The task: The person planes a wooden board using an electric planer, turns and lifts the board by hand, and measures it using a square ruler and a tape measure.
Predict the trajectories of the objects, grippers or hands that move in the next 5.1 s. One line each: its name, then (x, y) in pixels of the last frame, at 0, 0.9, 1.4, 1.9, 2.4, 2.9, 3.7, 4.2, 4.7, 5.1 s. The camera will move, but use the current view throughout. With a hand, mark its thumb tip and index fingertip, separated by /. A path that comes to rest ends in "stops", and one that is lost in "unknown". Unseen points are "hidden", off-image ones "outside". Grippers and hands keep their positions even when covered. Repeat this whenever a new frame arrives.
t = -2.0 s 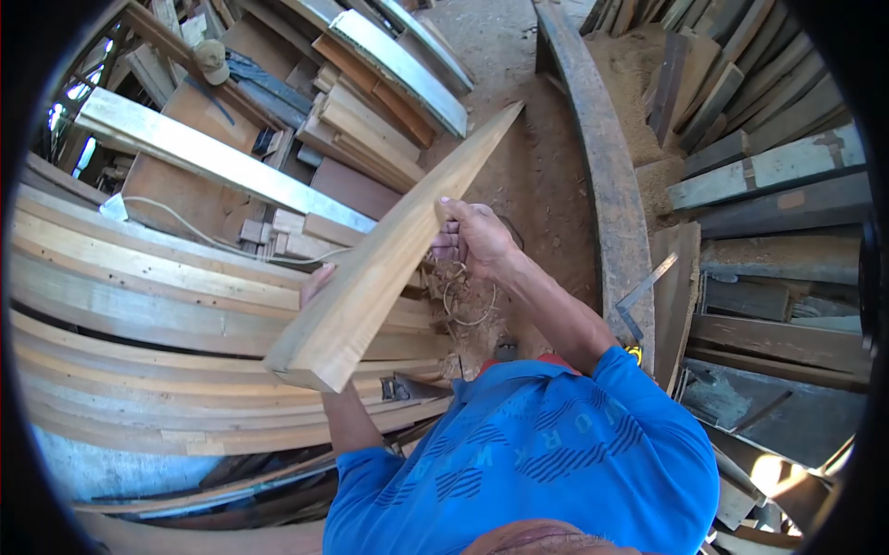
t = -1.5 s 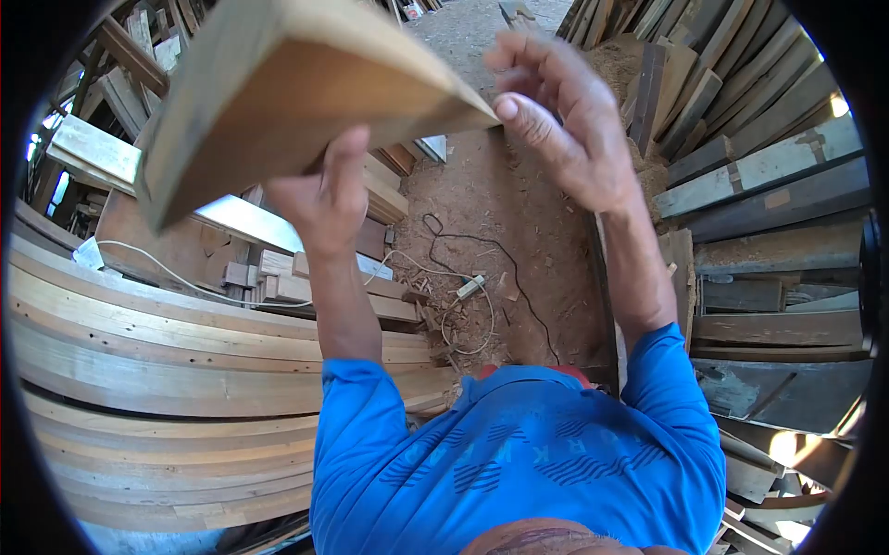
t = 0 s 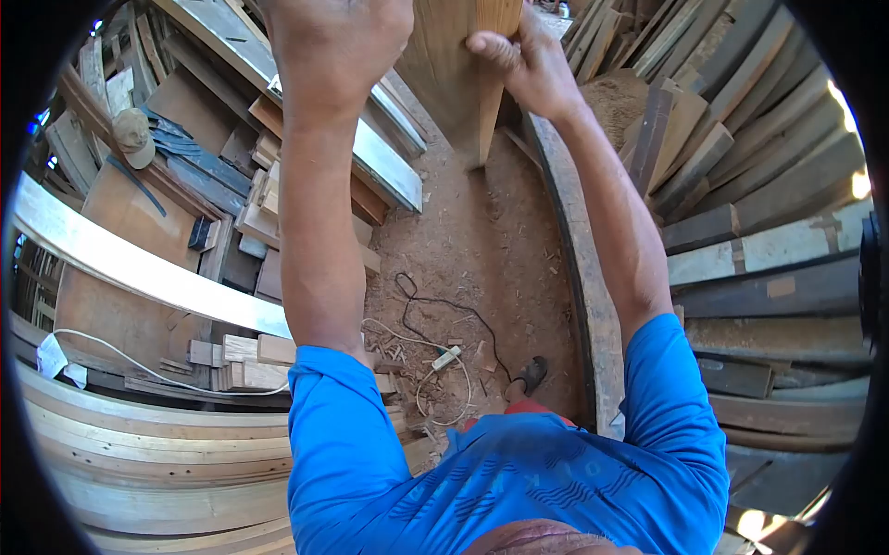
long light wooden board: (458, 62) (495, 5) outside (591, 76) (591, 169) (561, 187) (565, 180) (590, 189) (580, 214) (583, 233)
left hand: outside outside outside (504, 132)/(492, 138) (519, 155)/(527, 168) (512, 136)/(519, 149) (524, 81)/(537, 92) (542, 98)/(555, 114) (535, 112)/(545, 126) (542, 128)/(551, 144)
right hand: (467, 46)/(484, 13) outside outside (670, 54)/(660, 47) (696, 146)/(683, 127) (657, 286)/(661, 269) (592, 317)/(600, 311) (610, 214)/(635, 226) (580, 207)/(590, 208) (583, 235)/(591, 237)

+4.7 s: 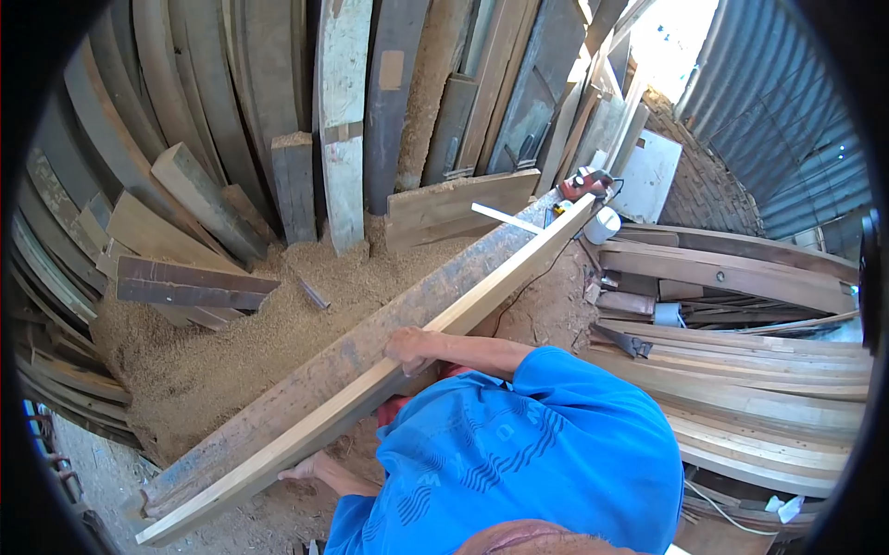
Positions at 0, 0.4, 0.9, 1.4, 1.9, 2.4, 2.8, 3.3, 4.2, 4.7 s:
long light wooden board: (400, 366) (423, 353) (433, 350) (460, 330) (458, 327) (506, 298) (500, 305) (492, 306) (496, 302) (510, 290)
metal square ruler: (517, 222) (517, 222) (517, 222) (517, 222) (517, 222) (517, 222) (513, 224) (544, 191) (551, 189) (640, 189)
yellow tape measure: (563, 207) (563, 207) (563, 207) (563, 207) (563, 207) (563, 207) (563, 207) (563, 207) (548, 195) (629, 195)
left hand: (277, 479)/(272, 453) (299, 461)/(298, 437) (396, 386)/(370, 368) (415, 377)/(406, 362) (430, 364)/(423, 344) (487, 325)/(482, 304) (486, 324)/(484, 303) (477, 318)/(480, 300) (481, 317)/(481, 299) (494, 299)/(493, 283)
right hand: (412, 372)/(395, 359) (439, 353)/(428, 342) (445, 349)/(439, 347) (483, 317)/(477, 291) (520, 265)/(515, 281) (550, 224)/(556, 227) (513, 226)/(517, 209) (538, 184)/(545, 189) (547, 191)/(556, 191) (639, 186)/(629, 188)

